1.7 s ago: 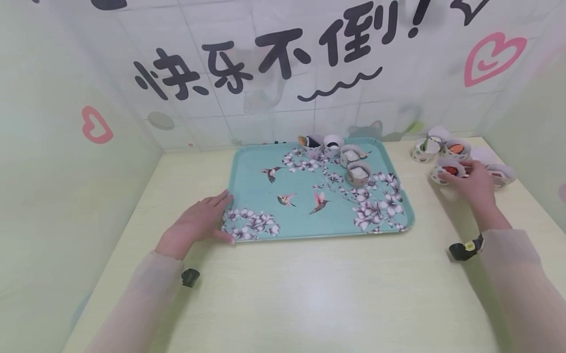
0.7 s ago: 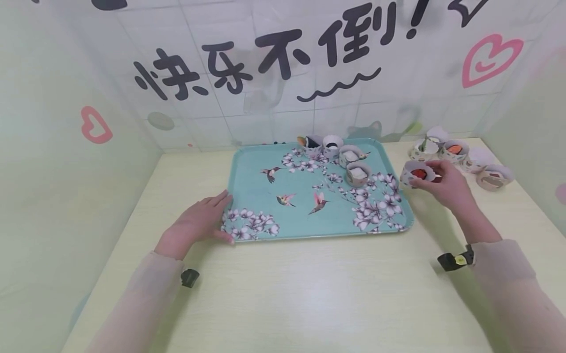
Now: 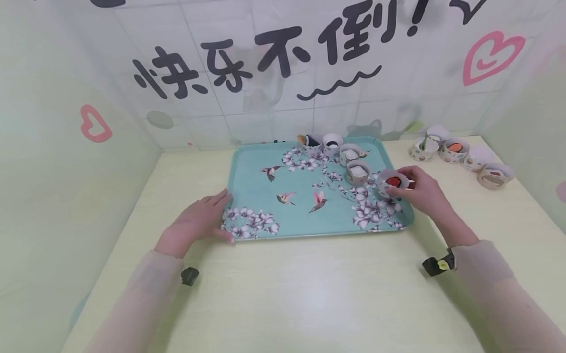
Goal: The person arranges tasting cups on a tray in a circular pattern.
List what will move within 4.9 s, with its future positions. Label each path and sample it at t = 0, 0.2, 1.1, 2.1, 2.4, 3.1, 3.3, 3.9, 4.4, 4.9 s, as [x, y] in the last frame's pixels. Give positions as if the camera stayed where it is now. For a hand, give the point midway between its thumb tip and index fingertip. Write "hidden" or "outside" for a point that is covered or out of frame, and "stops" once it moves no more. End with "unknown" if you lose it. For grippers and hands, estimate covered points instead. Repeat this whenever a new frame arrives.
paper cup with red-topped sushi: [392, 183] [385, 186] [369, 190] stops
right hand: [384, 180] [378, 182] [360, 187] [359, 188] [365, 185] [398, 174] [414, 172] [459, 164] [490, 163] [491, 169]

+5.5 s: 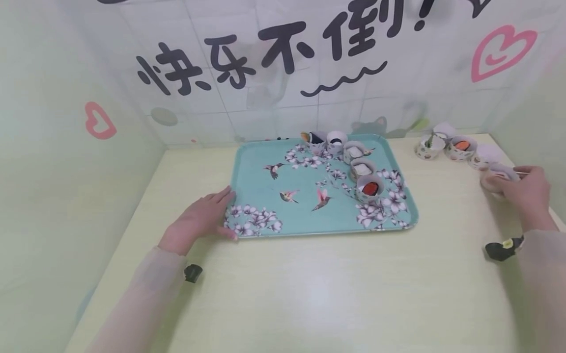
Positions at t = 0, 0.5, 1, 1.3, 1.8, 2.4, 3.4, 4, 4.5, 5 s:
paper cup with square sushi roll: [499, 178] [492, 181] [474, 182] [458, 181] [419, 186] [379, 207] [360, 210] [352, 204] stops
right hand: [497, 172] [483, 175] [467, 177] [447, 178] [406, 183] [367, 206] [358, 211] [355, 205] [367, 202] [387, 192]

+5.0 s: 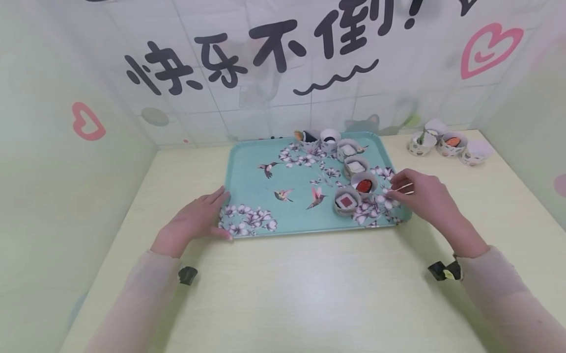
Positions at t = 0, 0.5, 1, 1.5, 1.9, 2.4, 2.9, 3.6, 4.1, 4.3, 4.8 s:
paper cup with smiley-face sushi: [476, 152] [476, 152] [476, 152] [477, 151] [479, 151] [478, 151] [476, 152] [459, 151] [431, 150] [418, 152] [379, 156]
right hand: [381, 189] [410, 176] [444, 162] [472, 150] [477, 148] [472, 150] [473, 151] [452, 151] [422, 150] [409, 150] [368, 155]

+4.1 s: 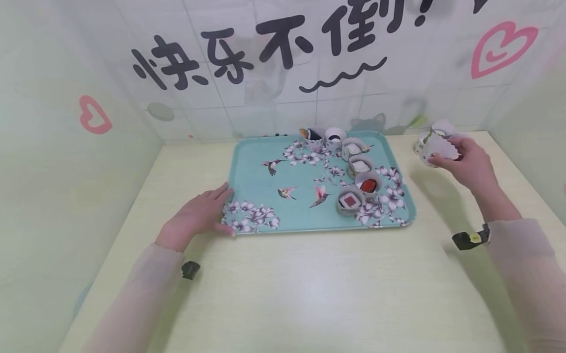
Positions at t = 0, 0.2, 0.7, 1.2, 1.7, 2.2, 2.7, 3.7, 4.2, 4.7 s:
paper cup with smiley-face sushi: [438, 151] [425, 152] [385, 155] [341, 168] [325, 186] [325, 197] [324, 202] stops
right hand: [429, 150] [416, 150] [373, 155] [331, 167] [315, 184] [315, 196] [315, 201] [342, 184] [362, 171] [386, 158]

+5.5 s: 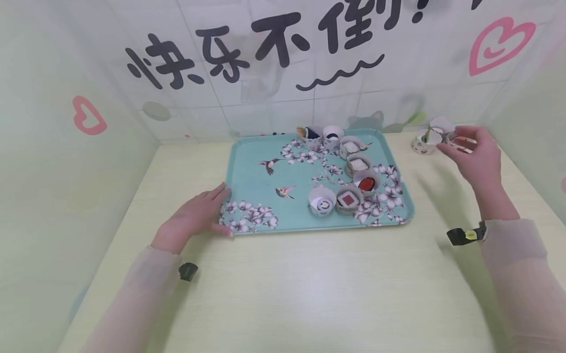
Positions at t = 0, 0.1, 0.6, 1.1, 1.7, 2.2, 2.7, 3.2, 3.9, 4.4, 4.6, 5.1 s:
paper cup with orange-topped sushi: [457, 143] [457, 143] [457, 143] [456, 143] [456, 143] [459, 142] [453, 130] [405, 133] [336, 150] [312, 165] [305, 171] [298, 178]
right hand: [436, 136] [442, 134] [465, 124] [463, 130] [451, 138] [454, 136] [443, 125] [397, 130] [327, 150] [303, 165] [297, 171] [290, 178]

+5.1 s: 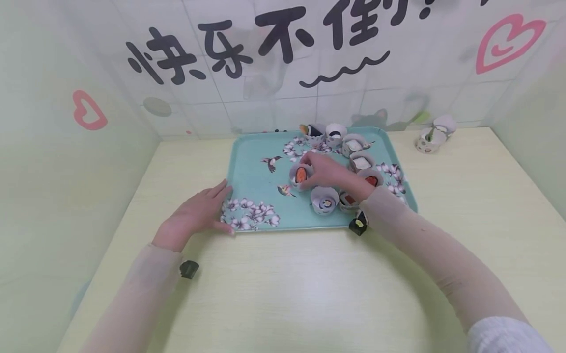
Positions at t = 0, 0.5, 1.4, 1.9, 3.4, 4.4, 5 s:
paper cup with white and green sushi: [430, 140] [430, 140] [430, 140] [430, 140] [430, 140] [426, 141] [421, 131]
right hand: [292, 176] [293, 167] [328, 141] [354, 134] [427, 122] [421, 136] [414, 126]

